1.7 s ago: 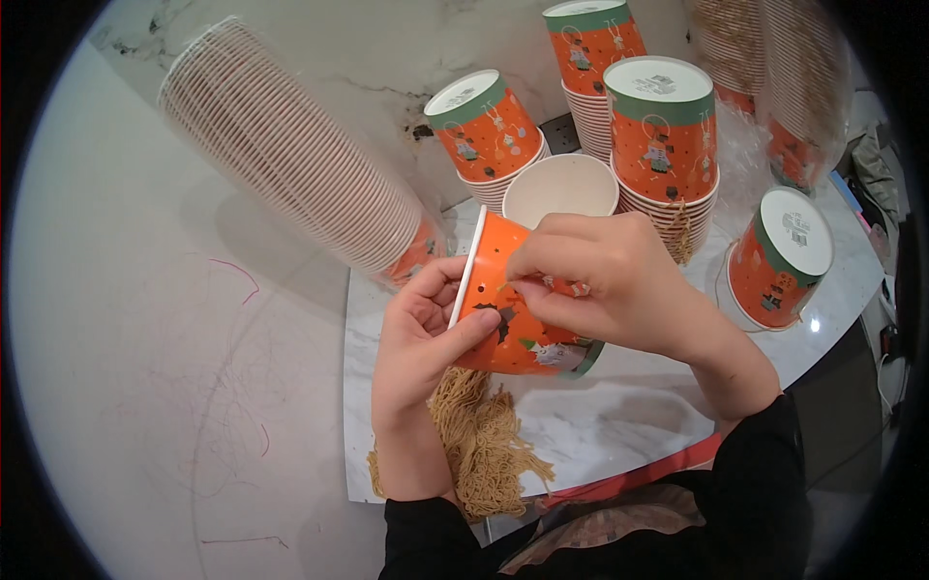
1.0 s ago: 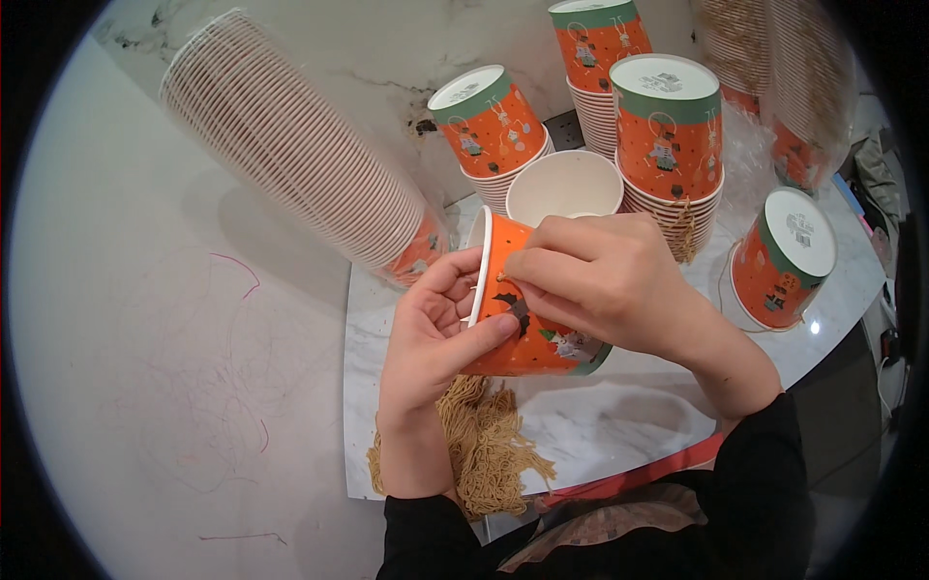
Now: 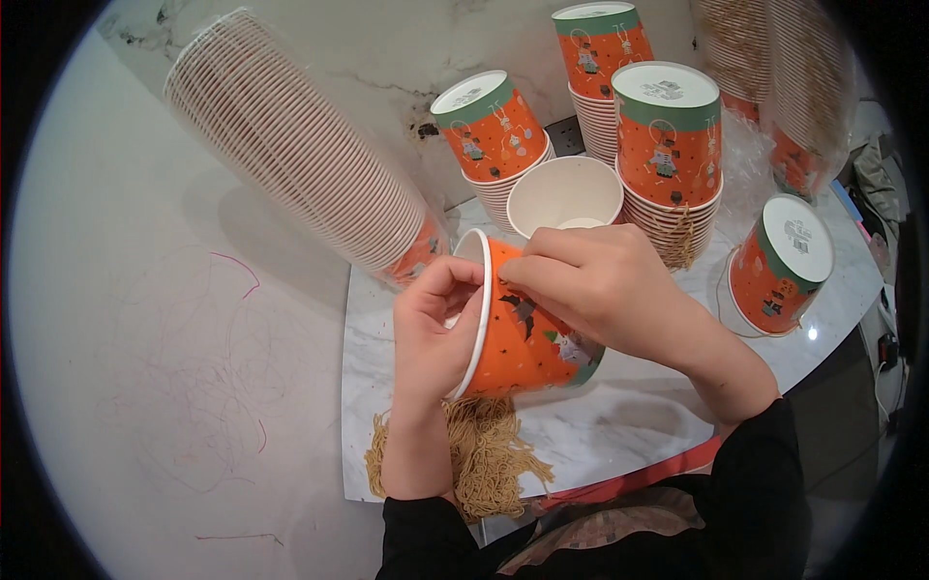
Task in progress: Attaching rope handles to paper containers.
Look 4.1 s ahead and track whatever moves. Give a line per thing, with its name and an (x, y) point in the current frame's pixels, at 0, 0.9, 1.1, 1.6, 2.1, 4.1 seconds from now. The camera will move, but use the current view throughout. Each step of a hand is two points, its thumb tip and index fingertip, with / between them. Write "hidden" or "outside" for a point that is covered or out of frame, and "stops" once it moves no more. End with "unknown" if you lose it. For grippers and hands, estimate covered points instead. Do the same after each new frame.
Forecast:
orange paper bucket: (523, 322) (533, 390) (541, 398) (600, 422) (623, 440) (620, 376)
tan twine strand: (508, 286) (517, 298) (517, 305) (536, 328) (554, 368) (561, 303)
left hand: (490, 288)/(489, 279) (506, 281)/(507, 276) (507, 279)/(508, 278) (536, 316)/(549, 303) (559, 388)/(575, 371) (541, 288)/(545, 283)
right hand: (543, 290)/(546, 281) (533, 308)/(540, 298) (534, 317)/(539, 305) (561, 328)/(556, 323) (583, 364)/(581, 358) (592, 298)/(590, 290)

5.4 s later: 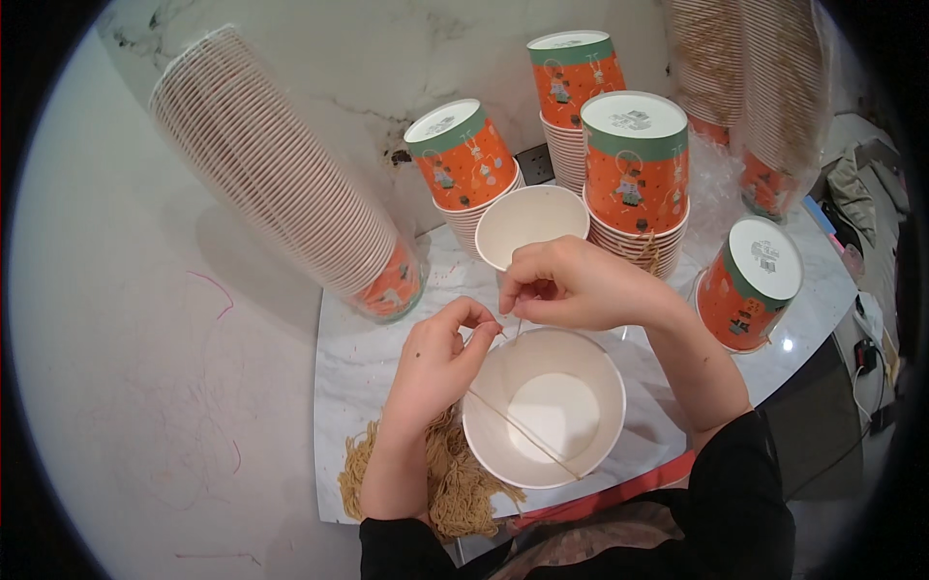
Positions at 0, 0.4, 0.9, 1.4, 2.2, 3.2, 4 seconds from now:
right hand: (527, 313)/(517, 311) (520, 336)/(505, 351) (497, 326)/(497, 325) (507, 325)/(499, 311) (515, 326)/(501, 301) (513, 331)/(513, 322) (493, 347)/(521, 324)

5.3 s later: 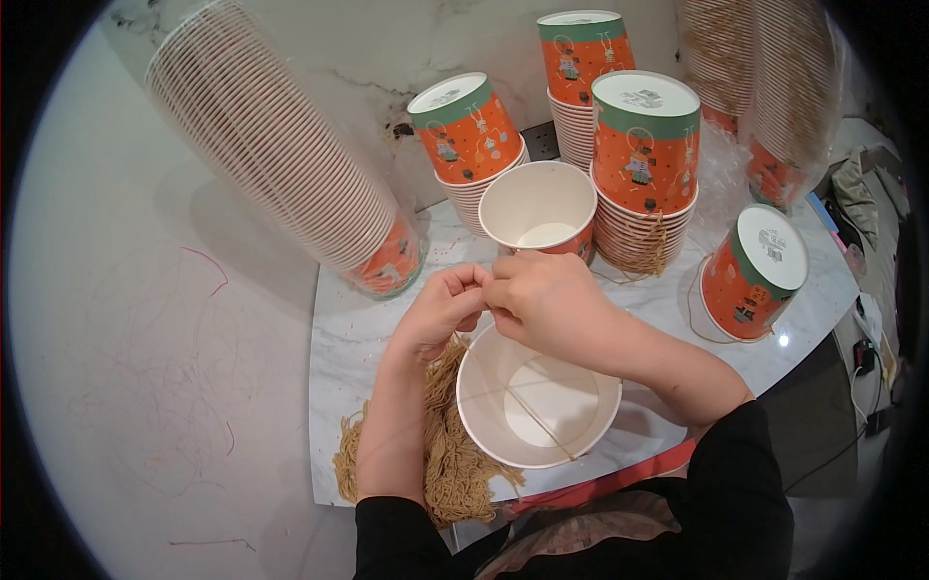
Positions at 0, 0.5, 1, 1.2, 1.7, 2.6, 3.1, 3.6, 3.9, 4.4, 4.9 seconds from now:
orange paper bucket: (539, 390) (537, 391) (548, 364) (546, 364) (549, 349) (543, 344) (545, 346) (546, 353) (542, 354) stops
tan twine strand: (501, 381) (511, 385) (496, 348) (493, 342) (496, 335) (492, 331) (491, 332) (489, 335) stops
left hand: (495, 294)/(491, 298) (495, 291)/(493, 288) (501, 272)/(496, 265) (496, 272)/(491, 265) (497, 265)/(491, 258) (494, 264)/(485, 258) (494, 278)/(484, 272) (489, 287)/(496, 279) (490, 279)/(491, 282) (481, 271)/(486, 277) (482, 273)/(483, 277)
right hand: (502, 313)/(501, 306) (505, 305)/(502, 299) (515, 275)/(517, 265) (512, 275)/(515, 266) (507, 260)/(513, 262) (511, 266)/(512, 256) (512, 266)/(514, 263) (506, 275)/(509, 277) (503, 276)/(506, 276) (501, 274)/(506, 276) (502, 288)/(510, 279)

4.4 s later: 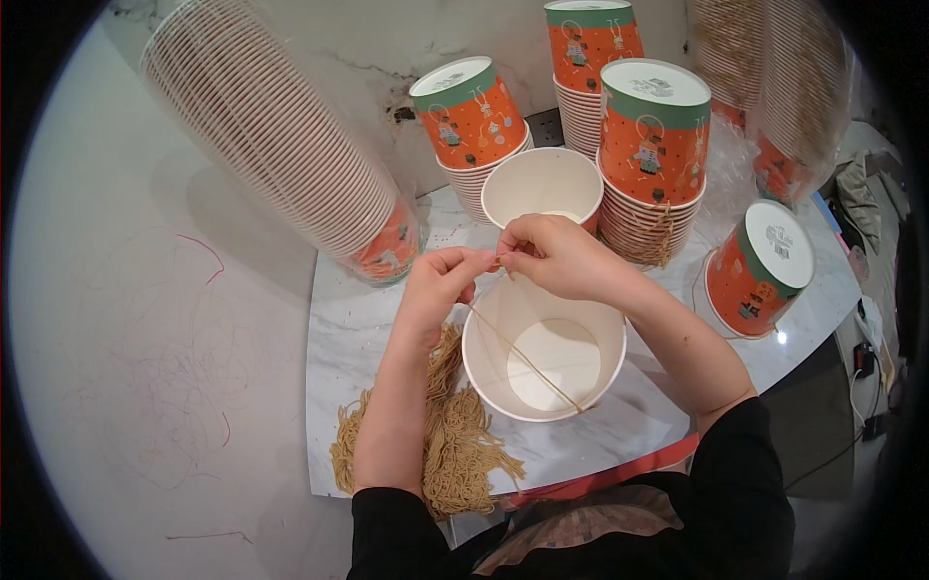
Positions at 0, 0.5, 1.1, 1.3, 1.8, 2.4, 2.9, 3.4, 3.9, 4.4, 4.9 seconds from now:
orange paper bucket: (544, 345) (543, 347) (541, 351) (537, 356) (528, 356) (531, 357) (536, 377) (533, 387) (533, 389) (533, 394) (512, 421)
tan twine strand: (489, 323) (488, 326) (481, 330) (481, 335) (475, 334) (480, 331) (481, 345) (477, 344) (487, 347) (497, 362) (444, 383)
left hand: (484, 258)/(490, 264) (485, 260)/(486, 264) (472, 267)/(467, 271) (472, 270)/(469, 274) (466, 260)/(467, 265) (486, 269)/(486, 271) (487, 280)/(485, 283) (478, 266)/(472, 270) (485, 276)/(470, 268) (469, 287)/(451, 249) (446, 337)/(458, 311)
right hand: (505, 261)/(511, 263) (506, 276)/(515, 267) (522, 270)/(522, 270) (523, 270)/(524, 270) (506, 273)/(506, 271) (505, 273)/(508, 270) (510, 284)/(515, 283) (478, 286)/(486, 291) (484, 295)/(484, 298) (501, 306)/(504, 309) (515, 329)/(516, 335)

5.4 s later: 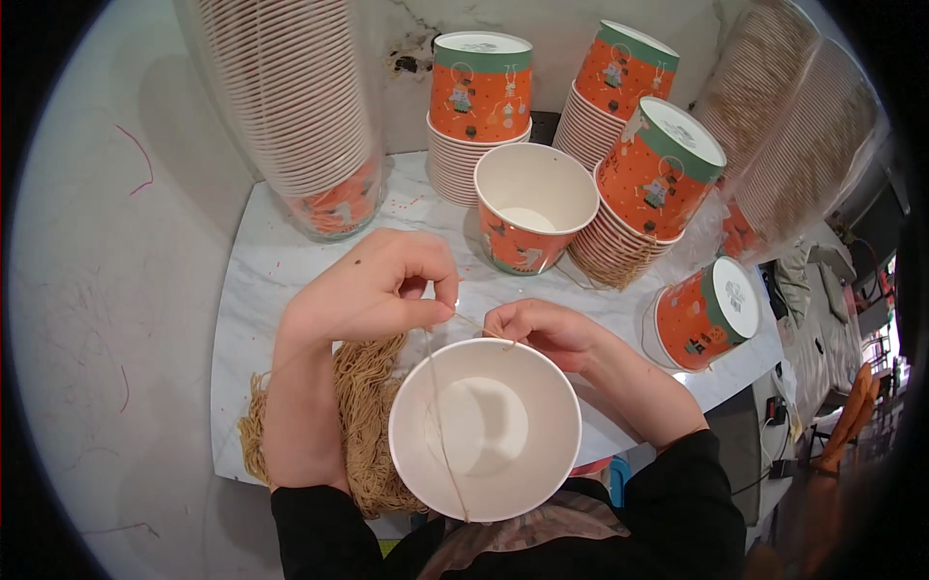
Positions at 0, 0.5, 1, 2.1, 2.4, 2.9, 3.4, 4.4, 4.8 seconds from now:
orange paper bucket: (485, 429) (480, 428) (482, 428) (564, 188) (638, 77) (672, 118) (661, 157) stops
tan twine strand: (433, 370) (427, 369) (413, 387) (523, 345) hidden hidden hidden hidden hidden
orange paper bucket: (533, 207) (533, 207) (533, 207) (533, 207) (533, 207) (533, 207) (533, 207) (518, 248) (510, 269)
left hand: (437, 320)/(437, 311) (424, 305)/(419, 299) (422, 327)/(452, 279) (415, 166)/(491, 189) (394, 153)/(463, 174) (419, 182)/(446, 190) (425, 190)/(444, 194) (292, 170)/(299, 164) (271, 168)/(276, 163)
right hand: (501, 337)/(499, 342) (505, 335)/(493, 336) (584, 442)/(556, 407) (579, 312)/(717, 122) (638, 125)/(724, 42) (650, 127)/(743, 103) (645, 165)/(728, 152) (515, 297)/(508, 270) (389, 387)/(363, 375)

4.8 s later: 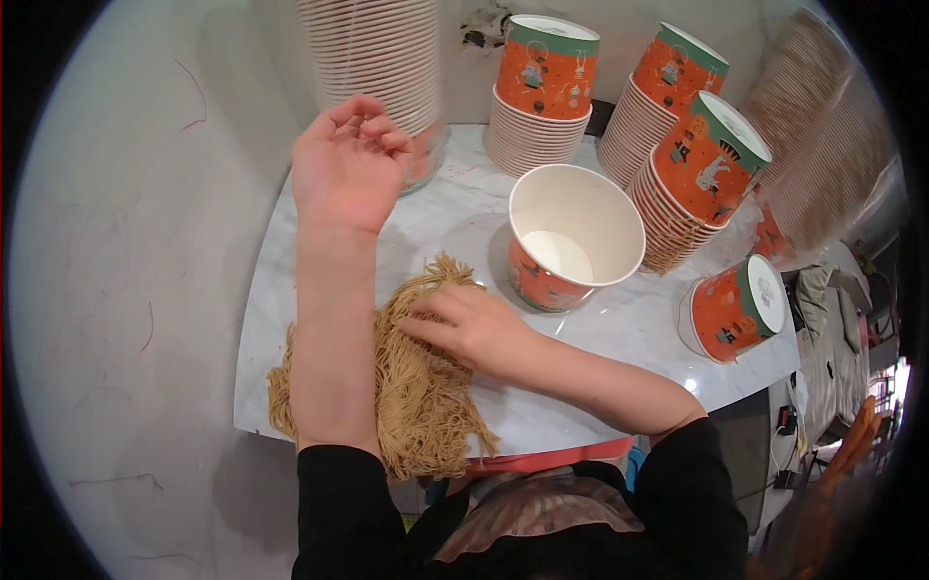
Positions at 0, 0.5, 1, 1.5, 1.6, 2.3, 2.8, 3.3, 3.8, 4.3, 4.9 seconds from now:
orange paper bucket: (572, 236) (572, 236) (572, 236) (572, 236) (572, 236) (572, 236) (572, 236) (573, 235) (623, 245) (619, 235) (609, 249)
tan twine strand: hidden (490, 320) (635, 251) (658, 203) (661, 209) (622, 273) (643, 287) (646, 288) (626, 322) (632, 317) (634, 329)
left hand: (354, 106)/(359, 102) (382, 98)/(387, 102) (643, 270)/(648, 214) (571, 230)/(578, 243) (569, 227)/(574, 242) (598, 255)/(592, 273) (600, 232)/(596, 260) (533, 268)/(562, 248) (614, 244)/(618, 195) (623, 253)/(620, 194) (607, 220)/(611, 198)
right hand: (440, 341)/(417, 325) (534, 348)/(513, 337) (669, 229)/(669, 217) (754, 194)/(753, 186) (752, 208)/(751, 195) (612, 267)/(600, 223) (639, 238)/(636, 231) (651, 224)/(652, 222) (664, 236)/(669, 227) (655, 239)/(670, 230) (648, 240)/(660, 227)

